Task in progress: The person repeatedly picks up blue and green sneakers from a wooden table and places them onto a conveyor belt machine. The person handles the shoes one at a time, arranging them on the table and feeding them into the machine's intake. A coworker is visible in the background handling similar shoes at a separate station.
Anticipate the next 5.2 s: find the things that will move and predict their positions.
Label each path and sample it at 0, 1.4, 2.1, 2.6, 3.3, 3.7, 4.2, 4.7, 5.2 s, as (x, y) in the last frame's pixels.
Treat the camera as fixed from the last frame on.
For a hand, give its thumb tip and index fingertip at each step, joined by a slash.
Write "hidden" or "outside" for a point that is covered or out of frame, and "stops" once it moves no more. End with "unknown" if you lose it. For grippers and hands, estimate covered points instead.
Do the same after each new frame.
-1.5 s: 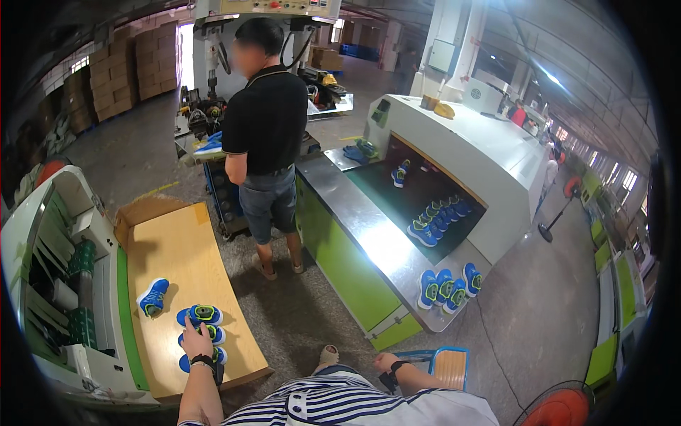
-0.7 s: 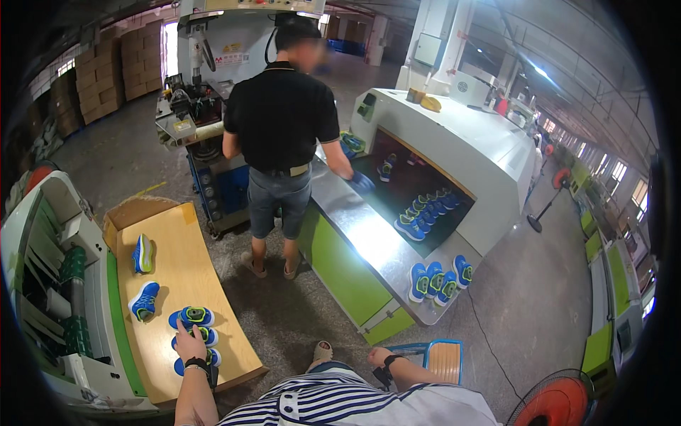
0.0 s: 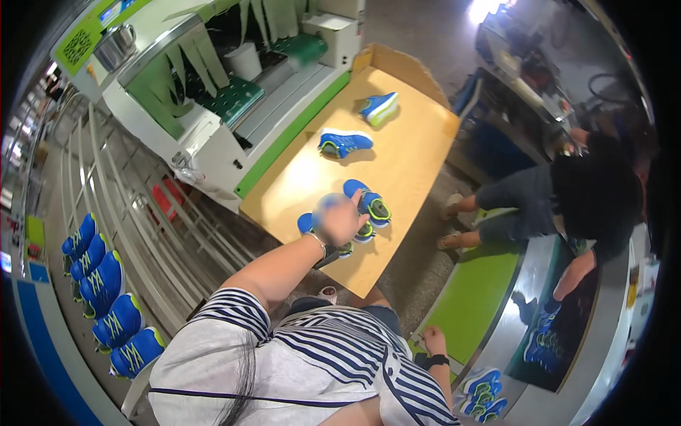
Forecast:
blue and green sneaker: (345, 143) (384, 127) (223, 71) (223, 75) (223, 75) (223, 75) hidden hidden hidden
blue and green sneaker: (380, 108) (401, 153) (284, 28) (286, 31) (286, 31) (286, 31) hidden hidden hidden
blue and green sneaker: hidden hidden hidden (363, 82) (393, 146) (388, 188) stops
left hand: (367, 216)/(358, 193) (384, 141)/(357, 127) (242, 81)/(207, 83) (316, 213)/(295, 194) (322, 216)/(294, 204) (324, 202)/(312, 184) (348, 230)/(350, 203) stops
right hand: (425, 333)/(428, 329) (397, 169)/(413, 154) (293, 40)/(300, 20) (376, 107)/(381, 96) (405, 161)/(402, 136) (418, 241)/(423, 230) (379, 377)/(377, 380) (407, 350)/(408, 349) (390, 369)/(389, 369)

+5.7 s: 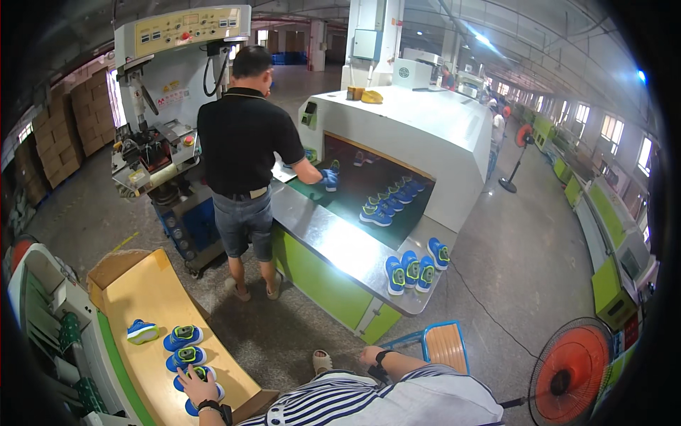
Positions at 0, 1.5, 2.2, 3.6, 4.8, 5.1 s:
blue and green sneaker: (143, 331) (143, 331) (143, 331) (143, 331) (160, 314) (159, 313)
blue and green sneaker: hidden hidden hidden (116, 350) (133, 347) (136, 344)
right hand: (360, 361)/(365, 362) (362, 366)/(366, 362) (335, 327)/(335, 325) (448, 340)/(469, 382) (172, 294)/(156, 289) (178, 329)/(166, 304)

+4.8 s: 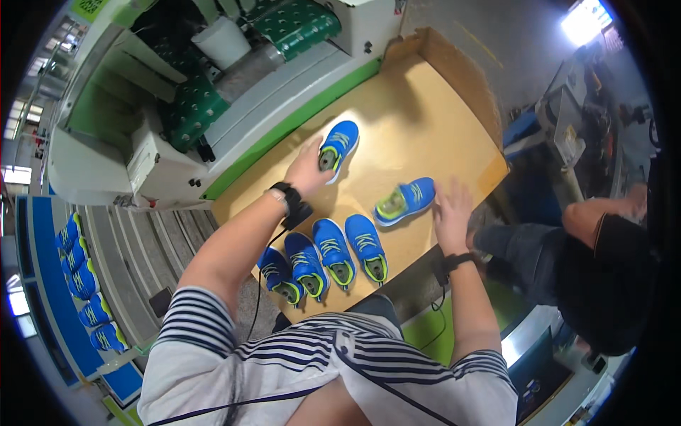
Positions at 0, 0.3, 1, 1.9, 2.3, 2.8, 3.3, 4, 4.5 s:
blue and green sneaker: (366, 248) (366, 248) (366, 248) (366, 248) (377, 215) (275, 20) (254, 15) stops
blue and green sneaker: (405, 201) (406, 200) (287, 8) (271, 6) (264, 5) (264, 5) hidden hidden hidden
blue and green sneaker: (337, 149) (345, 156) (188, 61) (167, 66) (156, 69) (156, 69) hidden hidden hidden
blue and green sneaker: hidden hidden (371, 159) (248, 168) (174, 110) (144, 106) (115, 162) stops
left hand: (333, 175)/(321, 140) (342, 187)/(336, 149) (208, 64)/(176, 63) (256, 171)/(237, 135) (210, 106)/(179, 94) (208, 106)/(173, 91) (286, 234)/(267, 206) (307, 277)/(311, 251) (314, 281)/(313, 251)
right hand: (441, 208)/(446, 182) (385, 224)/(424, 200) (298, 29)/outside (383, 236)/(391, 194) (388, 234)/(401, 198) (289, 31)/outside (402, 285)/(413, 251) (387, 361)/(386, 354) (446, 298)/(446, 292)

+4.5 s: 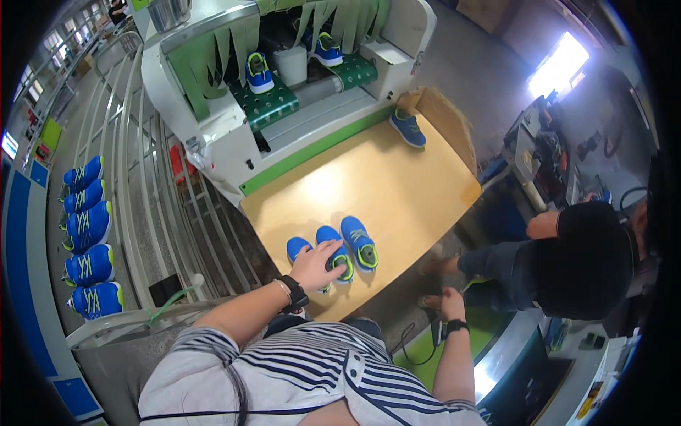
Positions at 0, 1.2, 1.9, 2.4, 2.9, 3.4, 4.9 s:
blue and green sneaker: (406, 128) (394, 200) (385, 238) stops
left hand: (342, 268)/(341, 242) (341, 266)/(333, 249) (342, 257)/(338, 241) (341, 251)/(337, 237) stops
right hand: (445, 295)/(444, 291) (375, 210)/(378, 217) (404, 358)/(405, 361) (368, 389)/(368, 390) (372, 383)/(372, 385) (374, 379)/(372, 381) (367, 380)/(366, 381)

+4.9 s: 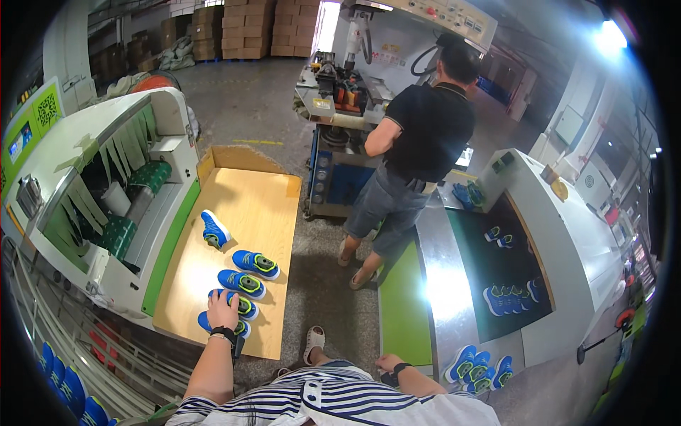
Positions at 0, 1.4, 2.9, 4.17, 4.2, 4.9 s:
blue and green sneaker: (255, 264) (255, 264) (143, 174) hidden hidden (120, 181)
blue and green sneaker: (215, 229) (215, 229) (102, 230) hidden hidden (87, 221)
blue and green sneaker: hidden (229, 231) (229, 231) (239, 260) stops
left hand: (236, 297)/(227, 292) (240, 296)/(230, 291) (110, 214)/(97, 225) (237, 322)/(220, 315) (238, 322)/(220, 315) (241, 324)/(224, 320)
right hand: (373, 364)/(376, 365) (369, 322)/(371, 322) (147, 175)/(145, 151) (266, 276)/(252, 259) (267, 276)/(254, 260) (237, 205)/(240, 190)

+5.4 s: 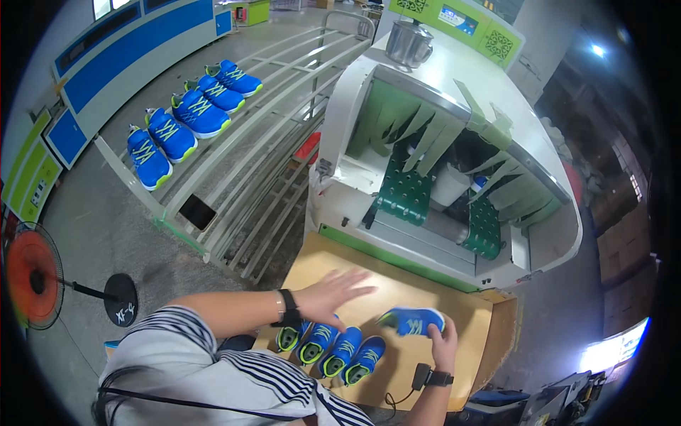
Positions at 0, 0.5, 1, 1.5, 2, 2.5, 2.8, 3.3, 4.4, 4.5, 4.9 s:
blue and green sneaker: (365, 360) (365, 360) (377, 355) (487, 204) (489, 206) (489, 206) (489, 206) hidden hidden hidden hidden
blue and green sneaker: (414, 322) (408, 337) (417, 171) (421, 171) (421, 171) (421, 171) (421, 171) hidden hidden hidden hidden
left hand: (343, 328)/(372, 291) (379, 359)/(412, 331) (422, 190)/(403, 157) (327, 351)/(339, 330) (322, 344)/(331, 326) (319, 338)/(334, 325) (329, 333)/(342, 321) (334, 333)/(342, 322) (332, 332)/(343, 323) (332, 332)/(342, 321) (326, 340)/(339, 329)
right hand: (430, 327)/(439, 315) (433, 335)/(429, 326) (370, 367)/(397, 354) (479, 218)/(499, 201) (360, 396)/(387, 389) outside (199, 396)/(198, 397) (202, 410)/(199, 408) (200, 409)/(201, 410) (205, 411)/(205, 412) (199, 414)/(197, 411)

